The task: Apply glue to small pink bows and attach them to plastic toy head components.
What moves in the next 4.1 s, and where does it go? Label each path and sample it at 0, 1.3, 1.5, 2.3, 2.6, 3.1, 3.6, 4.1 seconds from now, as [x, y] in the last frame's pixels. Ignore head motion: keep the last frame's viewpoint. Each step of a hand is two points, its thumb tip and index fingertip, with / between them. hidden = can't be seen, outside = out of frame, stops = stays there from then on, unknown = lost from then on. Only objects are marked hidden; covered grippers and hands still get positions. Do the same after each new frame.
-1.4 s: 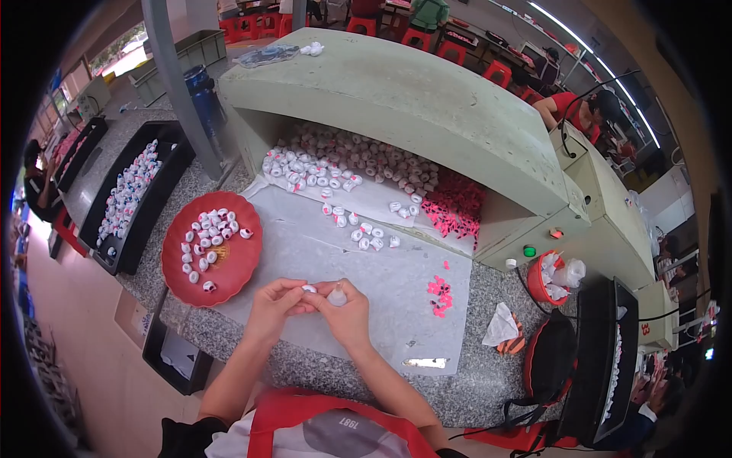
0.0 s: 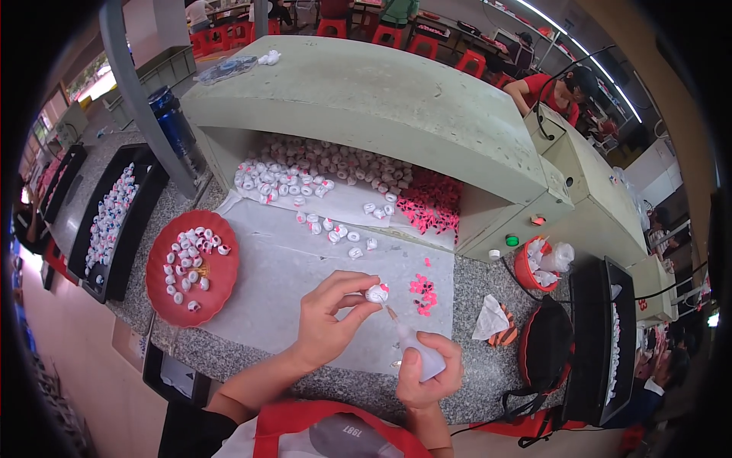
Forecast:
translucent glue bottle: [420, 353] [414, 353] [419, 357] [422, 359] [439, 332] [435, 268] [439, 286] [411, 308]
right hand: [407, 349]/[423, 335] [402, 345]/[417, 332] [404, 349]/[420, 336] [410, 351]/[424, 338] [433, 330]/[437, 319] [426, 270]/[433, 267] [423, 285]/[422, 280] [376, 307]/[386, 300]

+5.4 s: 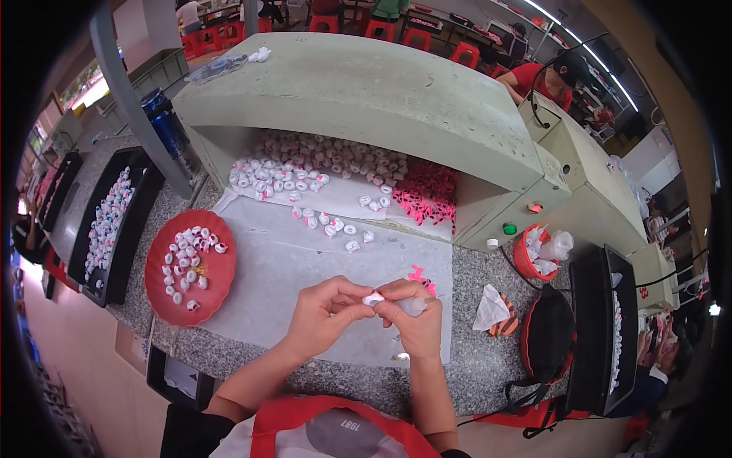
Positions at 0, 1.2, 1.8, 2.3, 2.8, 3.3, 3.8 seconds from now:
translucent glue bottle: [413, 306] [421, 304] [420, 343] [415, 339] [414, 344] [423, 345] [422, 346]
white toy head: [311, 222] [358, 262] [370, 281] [365, 275] [368, 282] stops
left hand: [367, 308]/[367, 293] [359, 270]/[361, 250] [368, 293]/[371, 266] [365, 291]/[367, 264] [366, 295]/[368, 265] stops
right hand: [377, 304]/[383, 291] [411, 310]/[424, 290] [408, 336]/[420, 323] [401, 330]/[416, 318] [402, 333]/[418, 321] [409, 334]/[426, 321] [409, 337]/[424, 324]

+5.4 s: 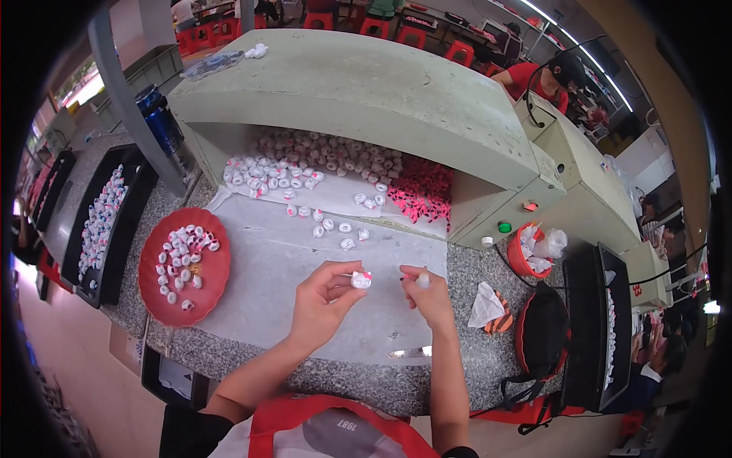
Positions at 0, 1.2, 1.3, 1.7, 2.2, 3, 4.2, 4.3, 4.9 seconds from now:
translucent glue bottle: [423, 281] [413, 304] [413, 305] [404, 310] [410, 306] [357, 297] [414, 341] stops
white toy head: [361, 279] [375, 290] [376, 290] [369, 285] [373, 300] [218, 255] stops
white toy head: [318, 231] [318, 231] [318, 231] [318, 231] [318, 231] [318, 231] [367, 280] stops
small pink bow: [403, 278] [380, 294] [380, 293] [372, 290] [371, 294] hidden hidden hidden hidden
left hand: [362, 292]/[359, 265] [368, 299]/[377, 280] [368, 296]/[378, 279] [359, 287]/[364, 268] [364, 311]/[363, 289] [293, 244]/[286, 231] [364, 292]/[363, 269] stops
right hand: [405, 279]/[407, 269] [375, 302]/[384, 287] [375, 302]/[385, 288] [375, 298]/[385, 282] [376, 307]/[387, 294] [338, 301]/[351, 282] [403, 333]/[414, 319] stops

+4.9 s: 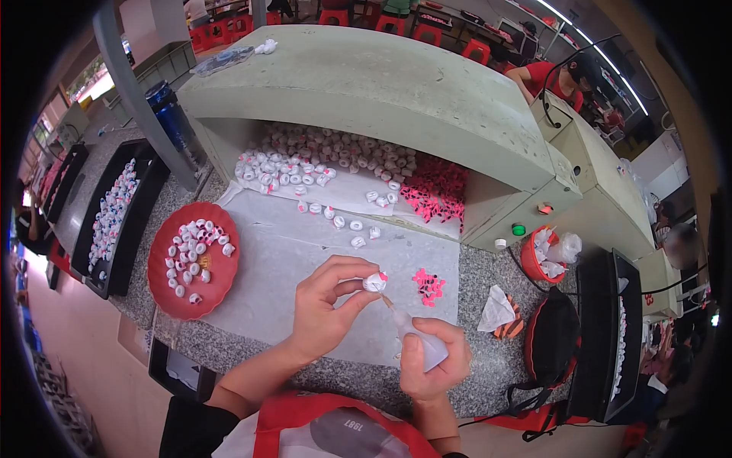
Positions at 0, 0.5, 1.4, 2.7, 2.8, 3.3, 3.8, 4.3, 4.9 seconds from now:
translucent glue bottle: [423, 343] [429, 351] [463, 302] [421, 322] [425, 318] [422, 323] [430, 303] [420, 319] [351, 304]
white toy head: [375, 282] [379, 284] [363, 280] [378, 295] [378, 296] [383, 302] [378, 286] [378, 311] hidden
small pink bow: hidden hidden hidden [379, 305] [380, 304] [387, 305] [377, 289] hidden hidden
left hand: [372, 294]/[373, 269] [375, 300]/[372, 268] [364, 296]/[362, 269] [375, 306]/[378, 286] [373, 307]/[378, 287] [376, 309]/[386, 289] [365, 284]/[372, 271] [371, 321]/[377, 300] [243, 247]/[233, 234]
right hand: [409, 336]/[420, 323] [413, 341]/[430, 326] [457, 306]/[457, 296] [381, 313]/[391, 304] [384, 312]/[396, 304] [385, 313]/[394, 298] [446, 295]/[412, 274] [381, 318]/[391, 303] [327, 305]/[339, 290]

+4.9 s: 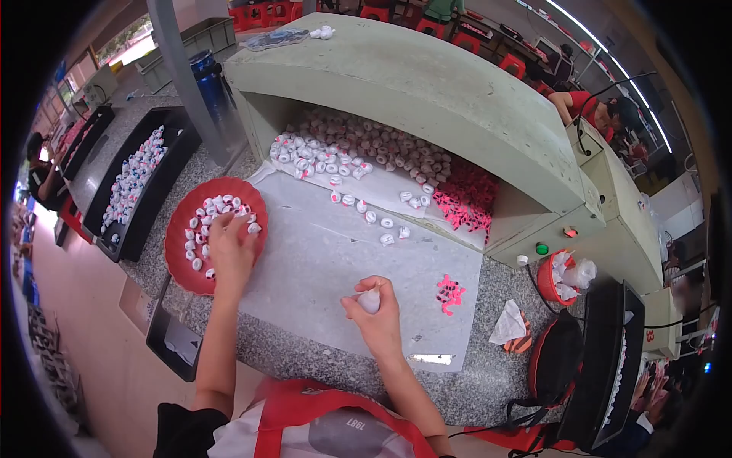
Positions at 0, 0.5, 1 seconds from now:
translucent glue bottle: [369, 300] [421, 302] [448, 353]
white toy head: [335, 197] [359, 238] [404, 291]
left hand: [263, 230]/[255, 216] [355, 237]/[360, 229] [398, 300]/[405, 271]
right hand: [345, 298]/[358, 285] [412, 310]/[427, 291] [442, 353]/[459, 334]

